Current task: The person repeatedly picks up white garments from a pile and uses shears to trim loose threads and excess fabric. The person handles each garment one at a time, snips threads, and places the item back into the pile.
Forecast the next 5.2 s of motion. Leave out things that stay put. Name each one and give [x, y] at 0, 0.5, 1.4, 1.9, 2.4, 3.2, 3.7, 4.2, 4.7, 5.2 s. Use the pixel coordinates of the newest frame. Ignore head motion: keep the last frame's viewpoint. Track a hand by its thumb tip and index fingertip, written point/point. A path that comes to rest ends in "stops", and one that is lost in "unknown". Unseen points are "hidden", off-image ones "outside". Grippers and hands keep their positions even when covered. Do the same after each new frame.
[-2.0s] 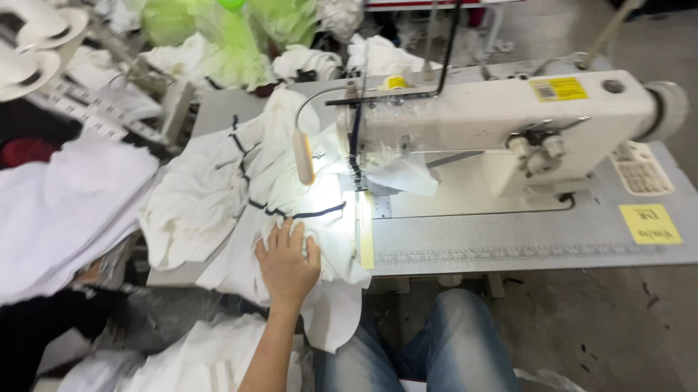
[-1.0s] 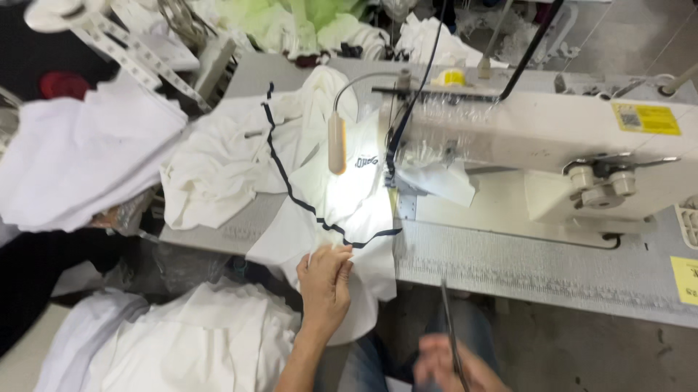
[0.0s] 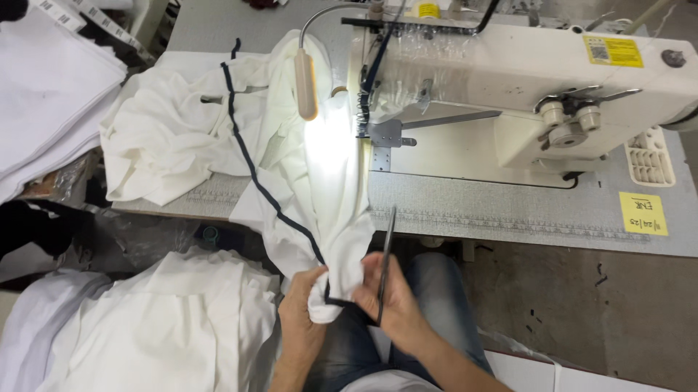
black metal shears: [385, 267] outside [309, 348] [303, 345] [304, 349] [319, 333] [300, 268] [228, 364] [248, 331] [331, 273]
white shirt with navy tape: [322, 207] [254, 296] [240, 314] [240, 319] [242, 316] [243, 320] outside outside outside outside
white shirt with navy tape: [185, 131] [185, 131] [185, 131] [185, 131] [185, 131] [185, 131] [228, 198] [238, 207] [256, 255] [320, 301]
left hand: [349, 307]/[328, 277] [312, 320]/[300, 304] [246, 340]/[242, 319] [246, 343]/[236, 327] [247, 343]/[252, 311] [254, 345]/[274, 324] unknown
right hand: [356, 295]/[363, 274] outside [340, 370]/[295, 355] [321, 381]/[285, 353] outside/[288, 357] [317, 380]/[294, 325] [308, 293]/[303, 292] [262, 357]/[249, 363] [308, 322]/[270, 326] [344, 316]/[352, 304]

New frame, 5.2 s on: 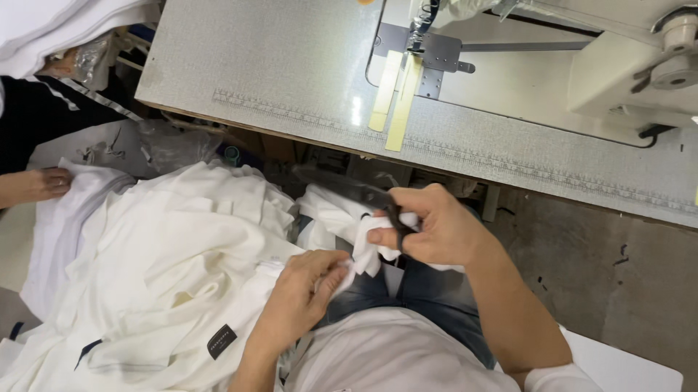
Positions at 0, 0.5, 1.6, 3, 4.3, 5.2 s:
black metal shears: [365, 196] [374, 170] [366, 282] [403, 221] [329, 250] [417, 220]
white shirt with navy tape: [207, 321] [219, 318] [218, 313] [219, 334] [132, 367] [81, 386]
white shirt with navy tape: [349, 223] [348, 219] [344, 215] [339, 212] stops
left hand: [345, 285]/[348, 266] [330, 277]/[338, 268] [326, 285]/[328, 261] [354, 256]/[355, 237] [255, 331]/[235, 268] [236, 264]/[202, 223]
right hand: [374, 242]/[384, 231] [379, 216]/[382, 201] [401, 326]/[346, 285] [396, 272]/[387, 238] [318, 316]/[318, 264] [388, 300]/[376, 262]

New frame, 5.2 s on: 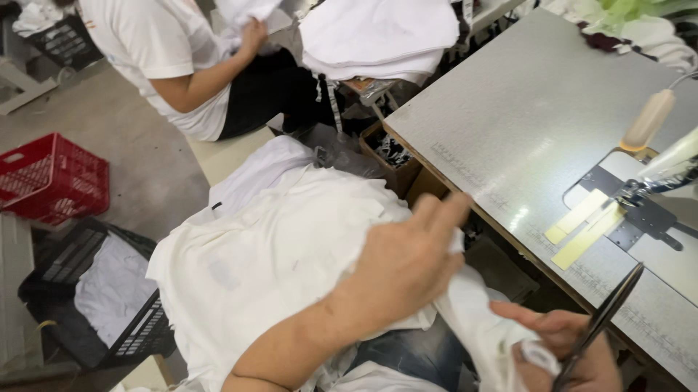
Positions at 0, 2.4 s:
black metal shears: [598, 323] [313, 336]
white shirt with navy tape: [305, 256] [255, 258]
left hand: [453, 252]/[468, 213] [151, 242]/[153, 236]
right hand: [522, 371]/[531, 333] [310, 368]/[306, 370]

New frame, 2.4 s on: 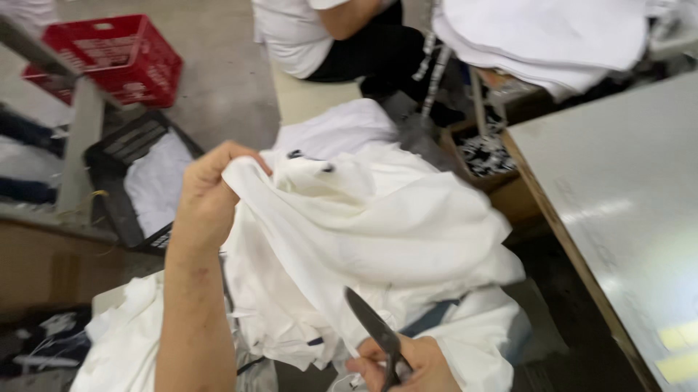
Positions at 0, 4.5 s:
black metal shears: [378, 332] [577, 286]
white shirt with navy tape: [354, 234] [363, 222]
white shirt with navy tape: [480, 332] [485, 317]
left hand: [261, 178]/[268, 174] [430, 264]/[406, 206]
right hand: [369, 364]/[363, 363] [531, 306]/[539, 301]

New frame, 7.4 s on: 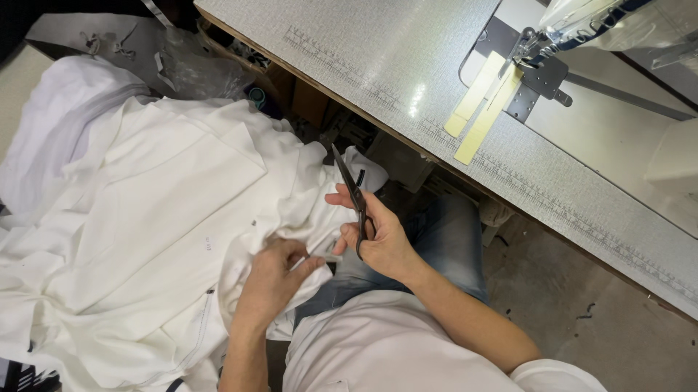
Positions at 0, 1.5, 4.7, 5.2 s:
black metal shears: [353, 198] [366, 281] hidden hidden
white shirt with navy tape: [294, 234] [314, 237] hidden [256, 160]
left hand: [324, 265]/[308, 270] [341, 287]/[343, 258] unknown
right hand: [345, 232]/[339, 195] [393, 337]/[352, 277] unknown

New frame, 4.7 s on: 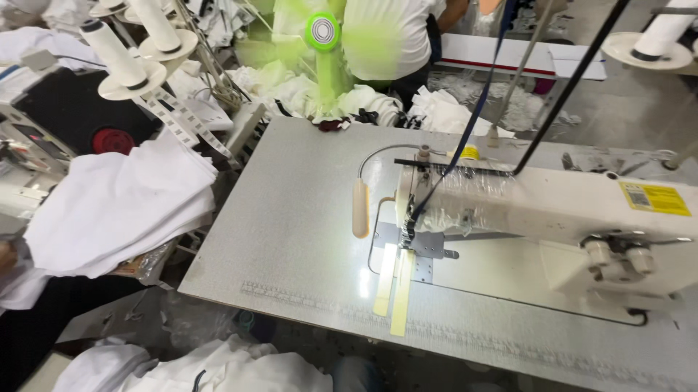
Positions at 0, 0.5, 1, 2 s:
white shirt with navy tape: hidden [240, 389] outside outside

